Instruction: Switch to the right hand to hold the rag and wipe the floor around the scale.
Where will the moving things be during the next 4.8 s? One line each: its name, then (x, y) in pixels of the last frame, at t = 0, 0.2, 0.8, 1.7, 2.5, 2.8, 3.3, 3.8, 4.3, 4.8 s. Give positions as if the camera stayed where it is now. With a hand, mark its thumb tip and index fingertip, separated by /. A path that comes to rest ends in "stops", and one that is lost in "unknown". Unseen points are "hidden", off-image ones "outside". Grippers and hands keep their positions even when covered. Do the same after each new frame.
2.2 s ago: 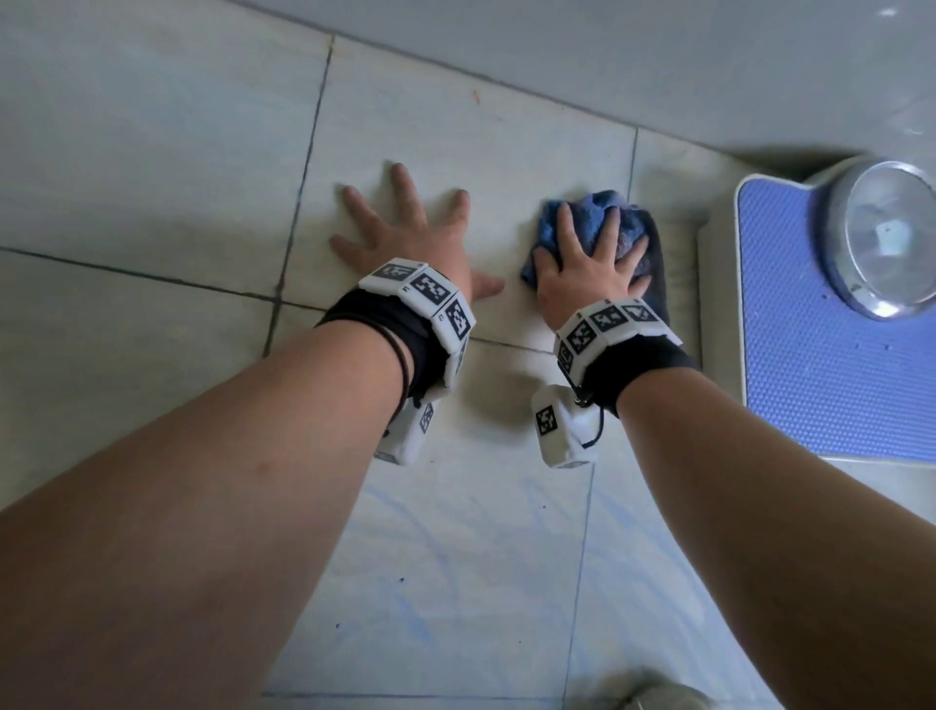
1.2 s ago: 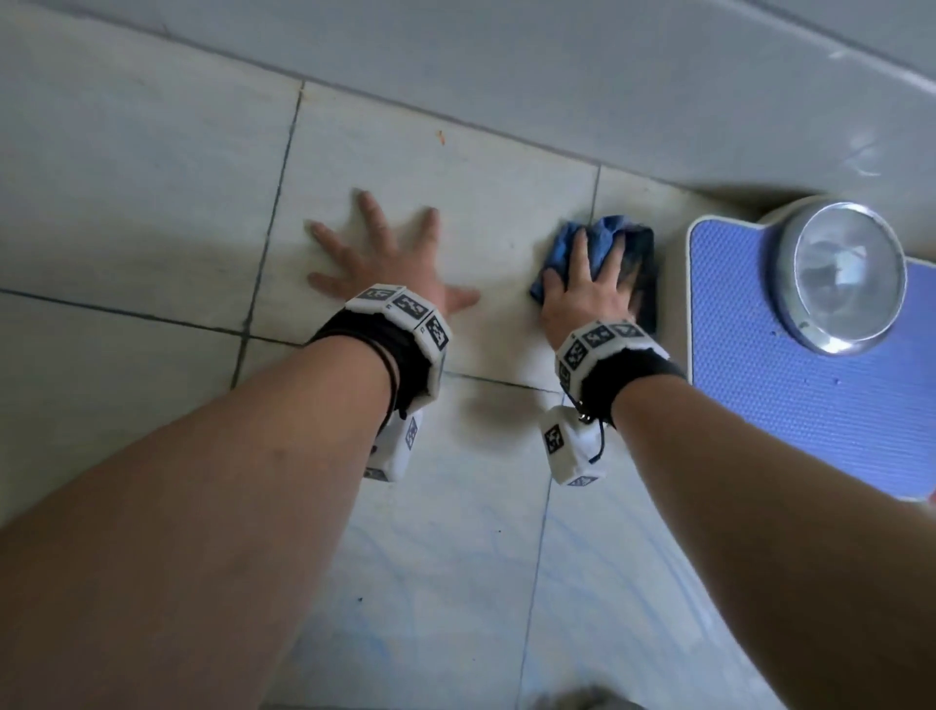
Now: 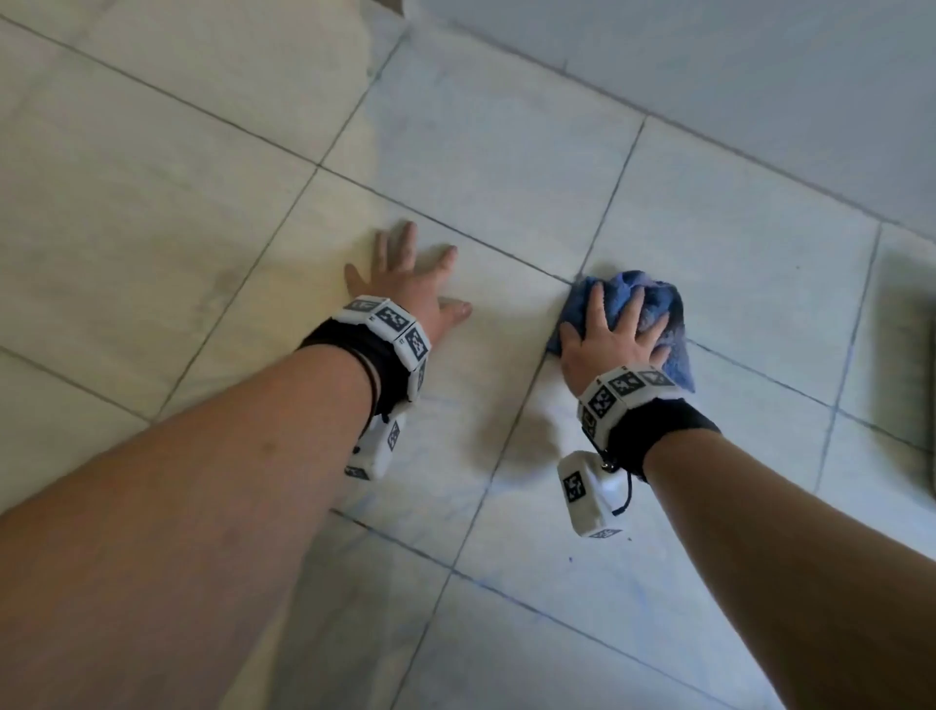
blue rag: (623, 319) (514, 304) (608, 316) (340, 333) (458, 345) (406, 374) (579, 320) (480, 379) (543, 386) (716, 353)
left hand: (469, 304)/(452, 244) (428, 300)/(417, 245) (403, 300)/(385, 249) (241, 313)/(224, 263) (307, 317)/(293, 267) (330, 307)/(315, 259) (400, 302)/(386, 251) (403, 306)/(387, 254) (435, 313)/(429, 265) (452, 332)/(448, 281)
right hand: (564, 321)/(597, 281) (452, 323)/(476, 272) (551, 330)/(569, 283) (263, 375)/(281, 313) (389, 378)/(407, 321) (356, 420)/(351, 361) (511, 341)/(532, 289) (429, 428)/(428, 366) (476, 430)/(487, 366) (653, 361)/(678, 319)

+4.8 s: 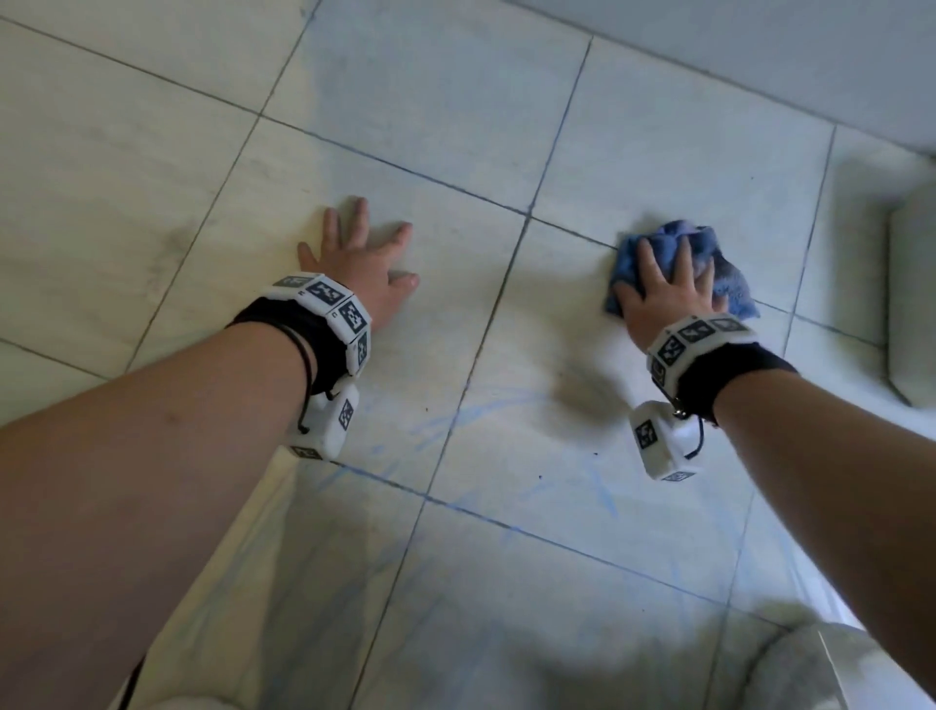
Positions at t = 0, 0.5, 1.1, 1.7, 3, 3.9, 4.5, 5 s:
blue rag: (676, 271) (619, 267) (607, 354) (649, 393) (628, 363) (660, 366) (856, 428) (730, 442)
left hand: (412, 273)/(405, 223) (454, 264)/(449, 207) (529, 306)/(521, 240) (543, 326)/(533, 254) (511, 300)/(519, 244) (512, 298)/(510, 238) (642, 334)/(641, 271) (656, 348)/(662, 289)
right hand: (615, 285)/(638, 242) (554, 284)/(576, 237) (540, 369)/(562, 321) (578, 394)/(610, 351) (550, 343)/(598, 309) (583, 359)/(626, 319) (792, 409)/(835, 384) (661, 434)/(696, 393)

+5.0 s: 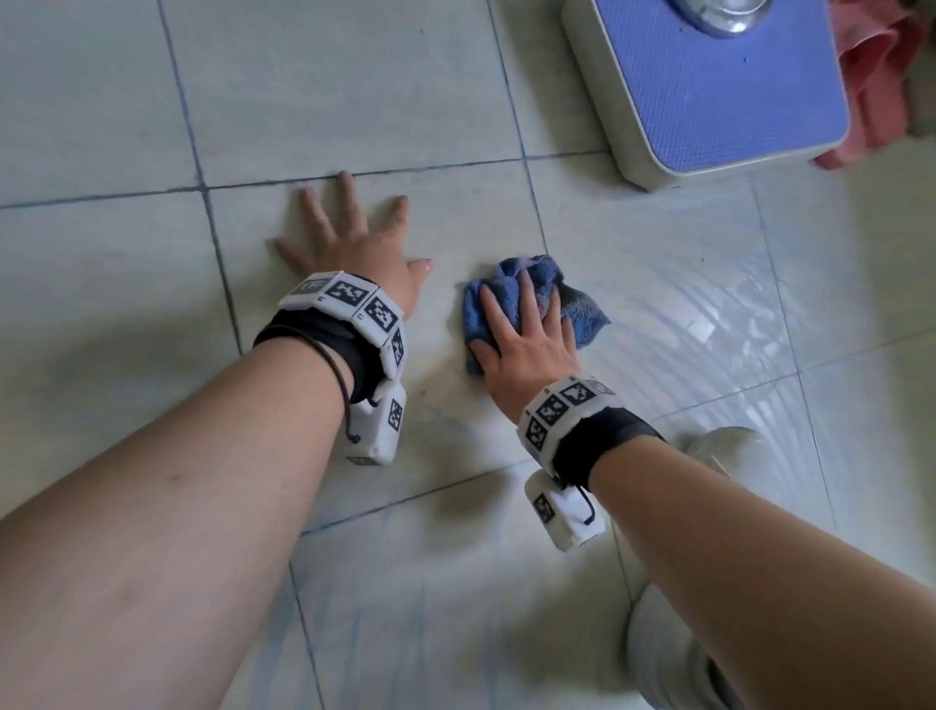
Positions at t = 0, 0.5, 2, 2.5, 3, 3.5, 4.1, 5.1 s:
blue rag: (529, 307) (532, 268) (530, 153) (529, 108) (531, 114) (549, 195) (630, 238) (606, 248)
left hand: (426, 259)/(401, 195) (407, 269)/(364, 194) (462, 219)/(386, 151) (470, 213)/(392, 138) (471, 213)/(391, 134) (462, 212)/(389, 137) (533, 206)/(503, 150) (500, 195)/(485, 138)
right hand: (472, 335)/(484, 279) (473, 287)/(490, 235) (476, 181)/(476, 132) (474, 140)/(480, 86) (476, 143)/(486, 89) (492, 230)/(497, 170) (580, 263)/(580, 215) (541, 260)/(561, 213)

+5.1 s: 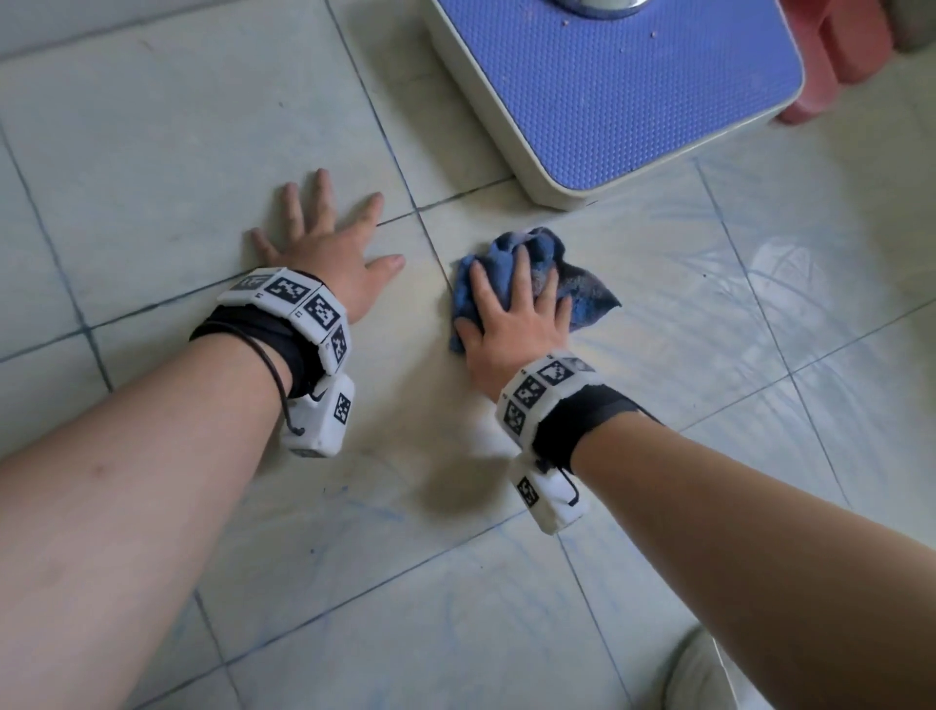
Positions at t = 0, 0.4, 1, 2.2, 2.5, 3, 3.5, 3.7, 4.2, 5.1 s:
blue rag: (526, 285) (581, 301) (532, 306) (523, 264) (545, 260) (700, 235) (708, 231) (732, 231) (632, 280) (625, 278)
left hand: (400, 254)/(376, 194) (398, 252)/(367, 197) (428, 262)/(402, 204) (398, 249)/(369, 186) (420, 234)/(382, 179) (507, 258)/(465, 200) (537, 260)/(493, 199) (529, 264)/(494, 199) (495, 261)/(480, 195) (418, 232)/(368, 141)
right hand: (456, 314)/(472, 256) (523, 332)/(528, 279) (465, 343)/(470, 282) (467, 285)/(472, 236) (483, 280)/(493, 232) (641, 243)/(658, 203) (650, 246)/(667, 202) (677, 238)/(703, 203) (564, 283)/(607, 241) (534, 274)/(568, 233)

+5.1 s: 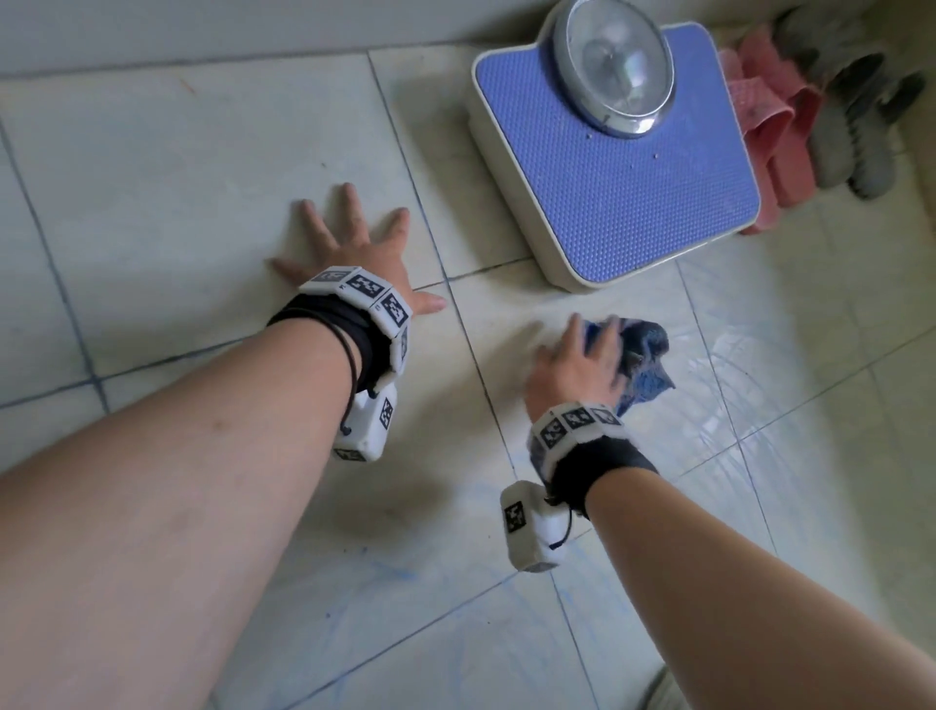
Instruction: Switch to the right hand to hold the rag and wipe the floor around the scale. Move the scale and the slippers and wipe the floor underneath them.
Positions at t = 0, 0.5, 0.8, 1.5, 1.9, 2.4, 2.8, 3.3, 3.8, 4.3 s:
blue rag: (626, 359) (506, 325) (504, 328) (495, 408) stops
blue bathroom scale: (617, 154) (617, 154) (617, 154) (617, 154) (617, 154) (588, 171) (575, 177) (553, 183) (431, 180) (186, 230)
left hand: (446, 299)/(403, 207) (435, 295)/(408, 212) (434, 294)/(407, 214) (482, 194)/(428, 146) (564, 140)/(486, 102) (560, 149)/(482, 100) (558, 147)/(478, 96) (529, 148)/(462, 92) (358, 157)/(279, 95) outside
right hand: (546, 346)/(575, 310) (465, 351)/(486, 303) (452, 362)/(473, 307) (602, 141)/(611, 138) (708, 113)/(740, 98) (699, 101)/(728, 86) (684, 96)/(721, 88) (663, 139)/(716, 106) (562, 134)/(623, 95) (261, 205)/(348, 149)

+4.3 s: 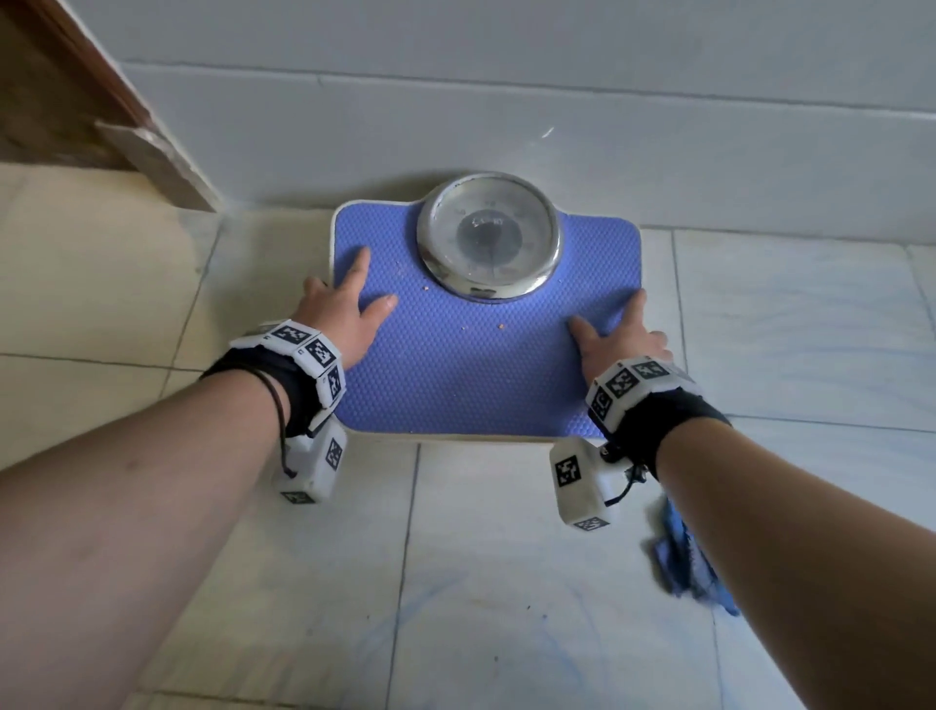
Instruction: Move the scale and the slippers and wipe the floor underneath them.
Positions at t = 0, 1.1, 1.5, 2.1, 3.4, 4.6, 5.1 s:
blue bathroom scale: (486, 315) (393, 322) (337, 312) stops
pair of pink slippers: outside outside outside outside outside (599, 320) (598, 333)
left hand: (389, 296)/(358, 249) (274, 289)/(245, 257) (440, 246)/(405, 195) (733, 319)/(706, 273) (859, 287)/(816, 225) (506, 279)/(486, 226) (567, 335)/(566, 261)
right hand: (574, 314)/(645, 292) (448, 319)/(502, 285) (545, 300)/(580, 262) (874, 342)/(906, 324) outside (585, 281)/(601, 282) (600, 286)/(602, 273)

